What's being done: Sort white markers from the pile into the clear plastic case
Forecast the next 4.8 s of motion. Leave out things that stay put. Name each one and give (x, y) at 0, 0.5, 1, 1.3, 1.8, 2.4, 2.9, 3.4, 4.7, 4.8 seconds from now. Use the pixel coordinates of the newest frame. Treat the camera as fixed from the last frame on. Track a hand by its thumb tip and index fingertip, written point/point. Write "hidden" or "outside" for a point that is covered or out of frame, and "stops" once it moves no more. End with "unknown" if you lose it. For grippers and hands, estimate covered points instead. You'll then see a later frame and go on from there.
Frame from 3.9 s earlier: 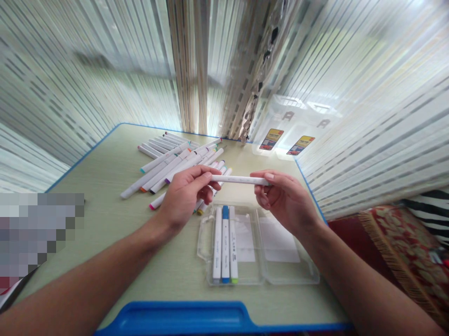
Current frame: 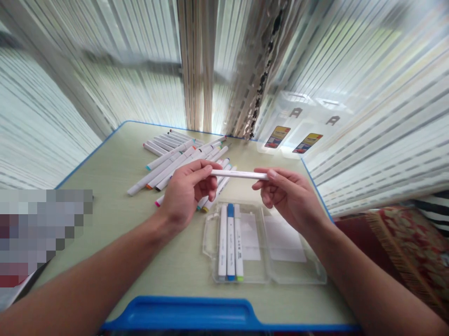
white marker with green ends: (240, 174) (244, 172) (242, 173) (233, 172) (236, 187) (250, 205) (247, 205) (230, 186) (240, 194) (240, 194)
left hand: (215, 169)/(222, 170) (223, 168)/(225, 168) (219, 165)/(222, 165) (220, 165)/(220, 160) (238, 185)/(243, 175) (248, 211)/(264, 197) (247, 213)/(263, 197) (223, 163)/(219, 159) (241, 188)/(236, 195) (241, 187)/(236, 194)
right hand: (267, 172)/(256, 171) (271, 165)/(259, 173) (265, 171)/(257, 173) (254, 184)/(249, 180) (239, 205)/(235, 201) (242, 198)/(237, 195) (241, 199)/(236, 195) (243, 211)/(234, 188) (289, 239)/(252, 188) (288, 239)/(253, 188)

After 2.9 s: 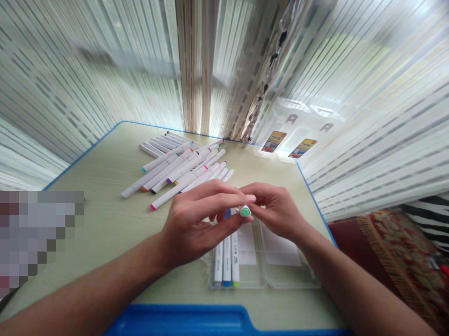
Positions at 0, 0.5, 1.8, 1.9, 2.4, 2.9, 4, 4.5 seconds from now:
white marker with green ends: (244, 209) (227, 190) (235, 199) (235, 199) (236, 198) (234, 203) (247, 219) (249, 246)
left hand: (244, 218)/(260, 202) (221, 167)/(216, 162) (238, 193)/(233, 198) (238, 191)/(233, 198) (240, 193)/(232, 199) (233, 182)/(228, 188) (236, 184)/(233, 179) (260, 236)/(253, 236)
right hand: (238, 203)/(232, 199) (240, 216)/(231, 192) (285, 244)/(250, 193) (285, 245)/(251, 193) (284, 240)/(250, 192) (278, 232)/(245, 201) (244, 215)/(235, 182) (242, 215)/(243, 200)

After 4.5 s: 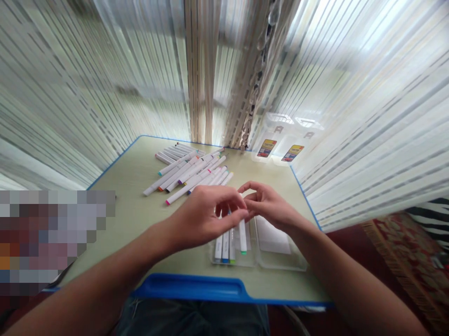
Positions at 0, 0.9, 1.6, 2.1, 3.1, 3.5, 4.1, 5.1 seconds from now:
white marker with magenta end: (164, 161) (164, 161) (164, 161) (164, 161) (163, 156) (151, 150) (243, 177) (239, 188)
left hand: (248, 215)/(244, 217) (239, 266)/(242, 260) (241, 264)/(247, 256) (242, 263)/(247, 257) (165, 164)/(165, 165) (148, 154)/(141, 155) (255, 183)/(247, 184) (240, 197)/(241, 184)
right hand: (236, 204)/(239, 195) (237, 216)/(239, 211) (239, 219)/(239, 210) (240, 217)/(239, 210) (240, 196)/(240, 198) (241, 194)/(239, 196) (252, 180)/(240, 182) (241, 194)/(237, 198)

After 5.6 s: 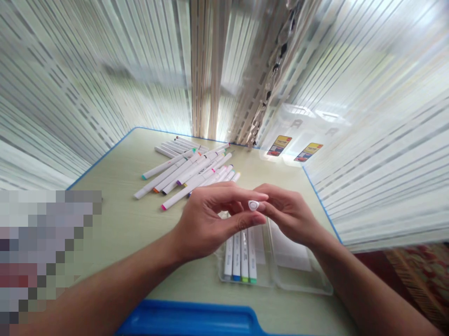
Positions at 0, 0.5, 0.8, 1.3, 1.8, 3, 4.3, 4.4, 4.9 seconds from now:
white marker with magenta end: (255, 204) (260, 191) (262, 194) (262, 194) (263, 195) (259, 194) (252, 198) (252, 199) (250, 193)
left hand: (265, 220)/(267, 200) (244, 192)/(256, 183) (250, 201)/(259, 189) (250, 195)/(257, 190) (250, 193)/(256, 192) (247, 197)/(246, 194) (247, 196)/(247, 197) (246, 194)/(246, 195) (237, 185)/(238, 188)
right hand: (254, 205)/(246, 204) (267, 192)/(263, 192) (269, 194)/(265, 195) (268, 194)/(264, 195) (266, 195)/(262, 195) (258, 196)/(259, 196) (252, 203)/(252, 204) (252, 204)/(252, 203) (258, 197)/(250, 195)

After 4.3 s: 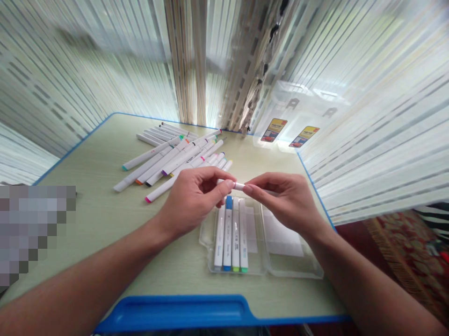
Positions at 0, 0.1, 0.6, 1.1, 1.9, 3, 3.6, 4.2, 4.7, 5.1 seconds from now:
white marker with magenta end: (242, 187) (242, 187) (240, 181) (240, 181) (241, 179) (258, 179) (255, 181) (255, 178) (252, 180) (248, 183)
left hand: (237, 184)/(238, 186) (236, 182)/(236, 184) (226, 172)/(227, 176) (218, 165)/(217, 165) (215, 163)/(217, 165) (243, 194)/(255, 175) (238, 183)/(250, 177) (235, 178)/(239, 179) (239, 187)/(233, 183) (240, 189)/(235, 185)
right hand: (242, 191)/(243, 193) (242, 192)/(243, 192) (249, 186)/(241, 183) (252, 197)/(245, 178) (269, 190)/(251, 175) (272, 170)/(271, 175) (271, 170)/(271, 173) (266, 171)/(264, 175) (262, 175)/(260, 178) (246, 192)/(253, 185)

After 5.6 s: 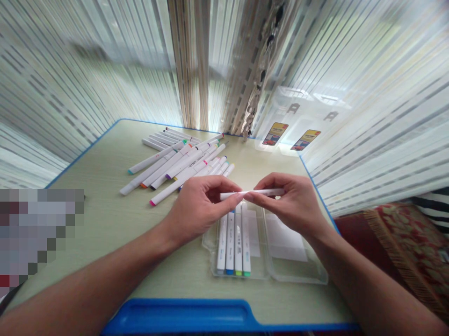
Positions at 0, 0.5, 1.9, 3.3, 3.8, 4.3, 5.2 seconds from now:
white marker with magenta end: (251, 193) (245, 186) (244, 173) (248, 176) (248, 188) (252, 194) (243, 182)
left hand: (246, 200)/(245, 196) (231, 177)/(231, 181) (215, 165)/(224, 168) (232, 179)/(232, 177) (244, 195)/(235, 190) (248, 199)/(244, 196) (228, 178)/(231, 176)
right hand: (244, 200)/(254, 198) (249, 193)/(245, 189) (272, 175)/(260, 169) (270, 171)/(266, 173) (247, 193)/(255, 191) (243, 201)/(252, 199) (256, 183)/(251, 181)

